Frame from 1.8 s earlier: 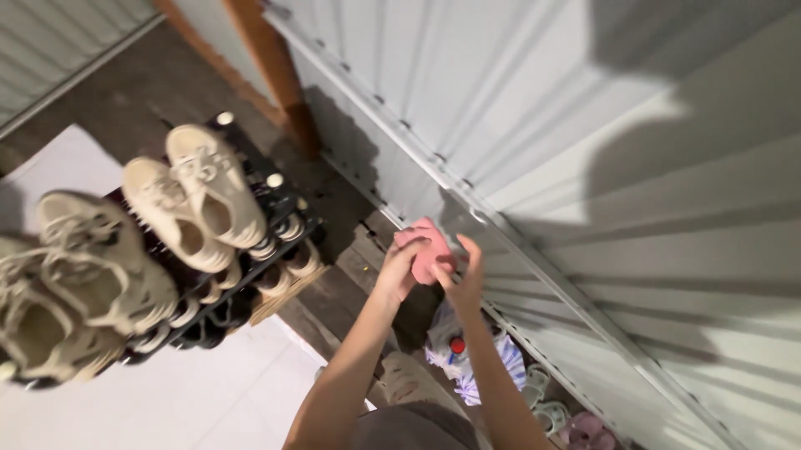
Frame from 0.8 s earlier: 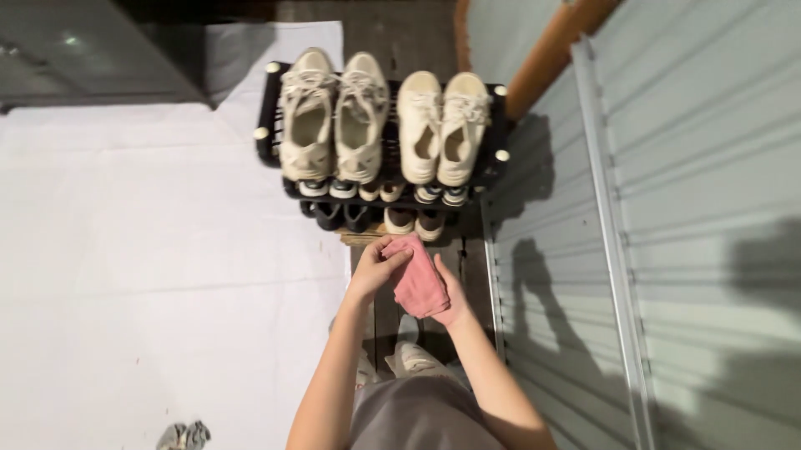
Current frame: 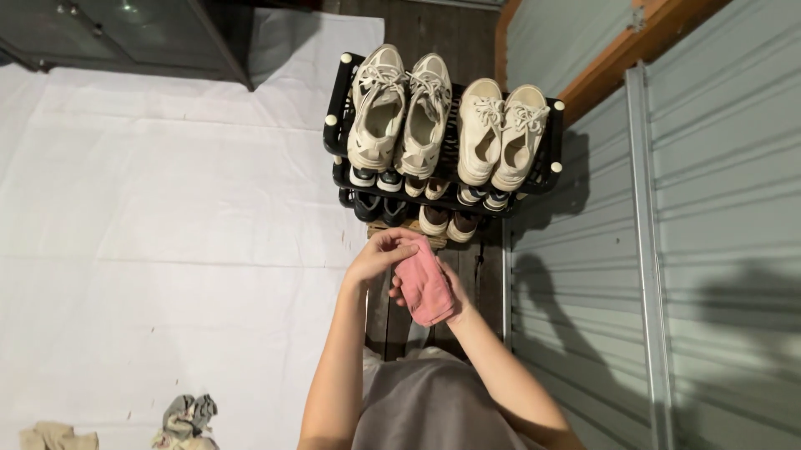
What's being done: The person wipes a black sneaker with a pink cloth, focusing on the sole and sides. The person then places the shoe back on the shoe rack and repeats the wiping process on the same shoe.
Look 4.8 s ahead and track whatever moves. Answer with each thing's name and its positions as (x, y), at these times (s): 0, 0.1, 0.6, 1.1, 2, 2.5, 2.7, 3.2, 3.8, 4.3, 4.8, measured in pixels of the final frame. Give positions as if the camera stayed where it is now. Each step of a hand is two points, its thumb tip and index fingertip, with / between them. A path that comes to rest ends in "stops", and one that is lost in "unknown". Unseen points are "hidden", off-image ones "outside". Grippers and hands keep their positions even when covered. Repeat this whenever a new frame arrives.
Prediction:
pink cloth: (425, 284) (422, 279) (414, 268) (403, 280) (389, 259) (397, 236) (417, 243) (525, 235) (505, 254) (552, 256) (591, 257)
black sneaker with white sole and pink lining: (362, 176) (362, 176) (362, 176) (354, 197) (338, 237) (350, 260) (374, 255) (425, 243) (484, 276) (502, 282) (487, 254)
left hand: (418, 248)/(422, 235) (416, 241)/(419, 228) (360, 232)/(361, 224) (363, 195)/(352, 164) (328, 259)/(316, 254) (342, 292)/(319, 260) (358, 292)/(333, 269) (391, 282)/(383, 278) (473, 300)/(463, 311) (489, 309)/(481, 315) (452, 290)/(449, 281)
right hand: (438, 252)/(399, 271) (429, 255)/(401, 267) (416, 256)/(406, 273) (411, 269)/(394, 269) (382, 253)/(408, 230) (396, 256)/(395, 240) (417, 252)/(410, 231) (522, 240)/(531, 216) (519, 272)/(512, 255) (561, 275)/(557, 259) (590, 258)/(608, 236)

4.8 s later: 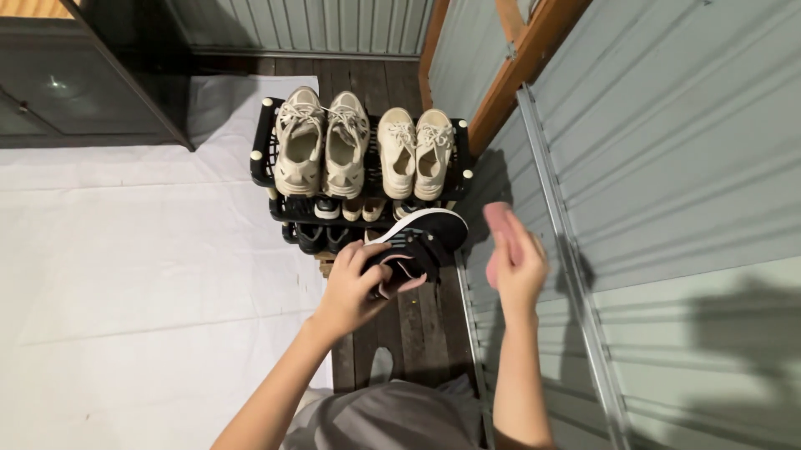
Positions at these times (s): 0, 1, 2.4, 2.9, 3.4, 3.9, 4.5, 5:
pink cloth: (499, 234) (358, 256) (440, 241) (396, 253) (339, 286) (390, 267) (452, 246) (449, 266)
black sneaker with white sole and pink lining: (414, 246) (349, 243) (362, 255) (366, 257) (371, 254) (371, 261) (366, 260) (364, 249)
left hand: (393, 287)/(386, 277) (330, 275)/(308, 250) (338, 287)/(325, 241) (317, 237)/(332, 246) (312, 225)/(337, 239) (331, 239)/(337, 246) (355, 271)/(333, 244) (347, 289)/(326, 266)
right hand: (500, 235)/(508, 213) (368, 270)/(359, 257) (440, 255)/(443, 237) (389, 270)/(389, 254) (355, 301)/(344, 290) (398, 283)/(396, 272) (454, 258)/(457, 240) (450, 264)/(460, 245)

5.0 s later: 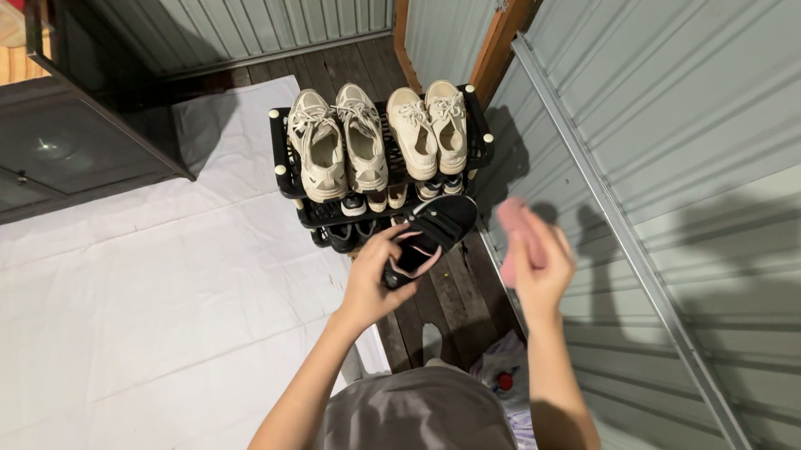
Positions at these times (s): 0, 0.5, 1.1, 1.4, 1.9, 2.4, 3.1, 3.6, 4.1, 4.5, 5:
pink cloth: (516, 234) (452, 255) (466, 243) (493, 223) (462, 267) (488, 258) (507, 215) (493, 210) (473, 219) (479, 227) (433, 257)
black sneaker with white sole and pink lining: (427, 239) (441, 237) (439, 240) (445, 247) (421, 231) (421, 222) (432, 236) (427, 244) (413, 233) (418, 233) (428, 246)
left hand: (420, 281)/(396, 264) (429, 297)/(413, 280) (426, 290)/(418, 279) (425, 290)/(406, 285) (399, 268)/(378, 271) (399, 261)/(378, 265) (428, 274)/(422, 284) (427, 280)/(422, 290) (415, 267)/(411, 280) (405, 271)/(374, 264) (410, 270)/(380, 248)
right hand: (515, 232)/(523, 211) (465, 267)/(456, 254) (482, 263)/(474, 255) (509, 241)/(500, 227) (481, 284)/(464, 266) (496, 268)/(488, 245) (509, 230)/(508, 207) (499, 227)/(493, 206) (482, 238)/(477, 213) (482, 244)/(483, 221) (446, 274)/(442, 266)

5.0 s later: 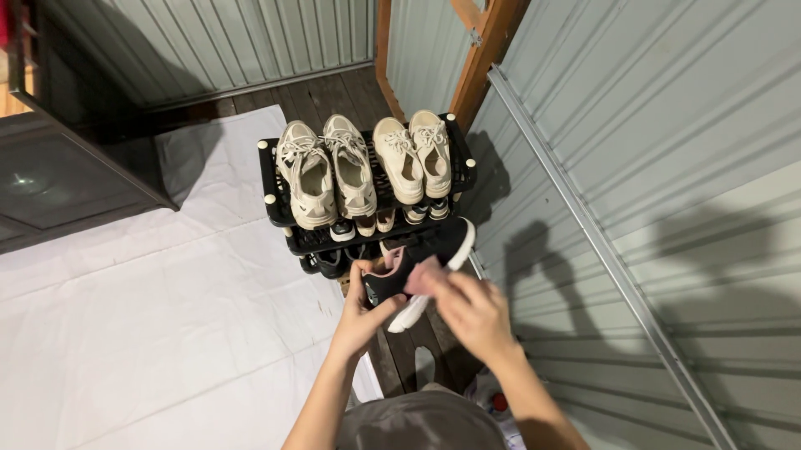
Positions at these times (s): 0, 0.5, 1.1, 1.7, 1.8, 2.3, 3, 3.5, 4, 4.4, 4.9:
pink cloth: (425, 278) (449, 246) (452, 257) (412, 287) (460, 244) (440, 264) (467, 243) (451, 249) (436, 247) (442, 252) (458, 245)
black sneaker with white sole and pink lining: (421, 266) (420, 264) (416, 266) (420, 263) (412, 264) (405, 261) (410, 261) (409, 252) (408, 255) (415, 241) (448, 233)
left hand: (403, 291)/(373, 270) (393, 310)/(381, 277) (380, 288)/(375, 273) (383, 283)/(382, 272) (381, 284)/(376, 275) (376, 275)/(362, 275) (394, 266)/(371, 265) (391, 258)/(369, 258) (415, 278)/(375, 264) (413, 281)/(384, 276) (431, 284)/(422, 291)
right hand: (439, 294)/(434, 286) (459, 262)/(455, 250) (455, 277)/(451, 261) (428, 297)/(424, 295) (464, 256)/(461, 237) (454, 282)/(451, 268) (475, 258)/(466, 246) (461, 266)/(456, 260) (450, 259)/(440, 245) (459, 262)/(449, 252) (474, 259)/(458, 243)

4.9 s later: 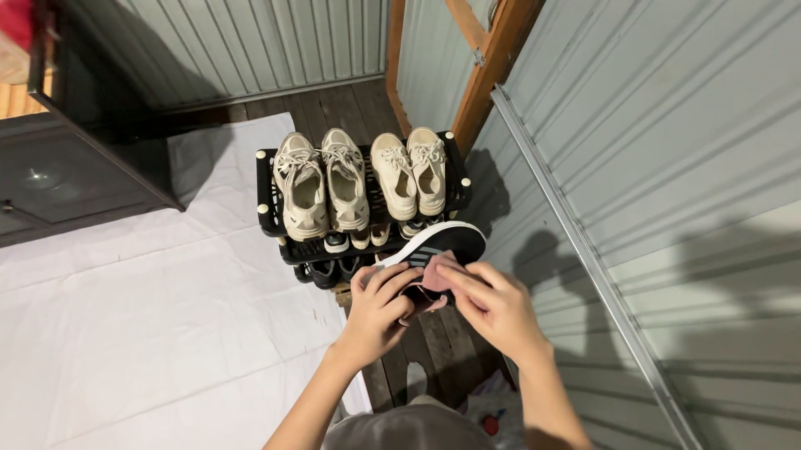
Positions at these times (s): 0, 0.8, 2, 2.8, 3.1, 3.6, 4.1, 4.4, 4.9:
pink cloth: (441, 271) (533, 269) (567, 228) (539, 200) (496, 217) (513, 225) (549, 230) (505, 250) (534, 280)
black sneaker with white sole and pink lining: (433, 257) (473, 238) (484, 252) (476, 249) (463, 255) (458, 256) (480, 254) (477, 249) (441, 229)
left hand: (414, 308)/(403, 315) (453, 284)/(445, 294) (486, 295)/(481, 313) (480, 293)/(473, 305) (471, 297)/(466, 306) (458, 291)/(428, 295) (454, 265)/(439, 274) (448, 259)/(439, 266) (434, 251)/(423, 243)
right hand: (456, 286)/(440, 269) (550, 282)/(532, 270) (569, 238)/(571, 216) (549, 218)/(540, 199) (504, 232)/(496, 211) (517, 231)/(519, 209) (551, 230)/(552, 211) (512, 265)/(509, 250) (540, 280)/(551, 258)

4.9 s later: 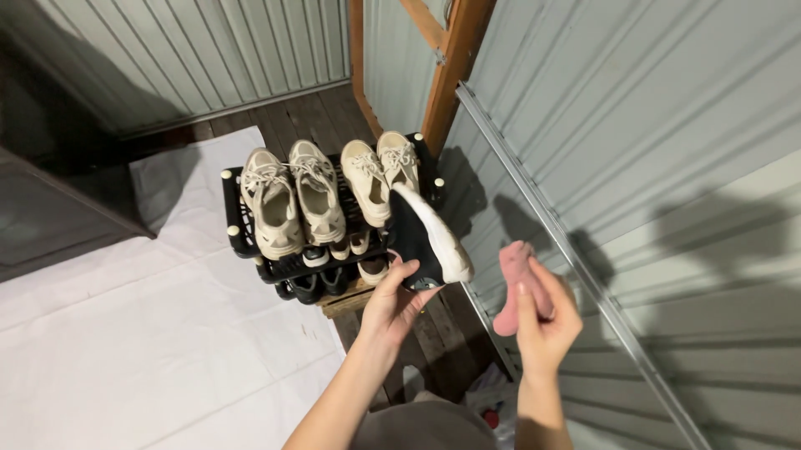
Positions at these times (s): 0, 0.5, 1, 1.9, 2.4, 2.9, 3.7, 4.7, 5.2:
pink cloth: (518, 285) (457, 284) (426, 308) (467, 271) (504, 238) (533, 244) (449, 257) (453, 286) (508, 312)
black sneaker with white sole and pink lining: (423, 241) (363, 240) (350, 255) (395, 249) (437, 233) (449, 234) (390, 231) (442, 257) (481, 270)
left hand: (418, 264)/(406, 257) (380, 290)/(337, 257) (361, 299)/(319, 254) (408, 258)/(401, 255) (461, 250)/(448, 227) (476, 252)/(451, 227) (384, 234)/(389, 229) (426, 254)/(451, 273) (469, 254)/(480, 277)
right hand: (525, 284)/(533, 262) (459, 291)/(464, 278) (430, 304)/(442, 280) (467, 247)/(482, 235) (499, 251)/(504, 236) (538, 232)/(549, 215) (458, 220)/(460, 208) (450, 303)/(453, 285) (504, 313)/(515, 297)

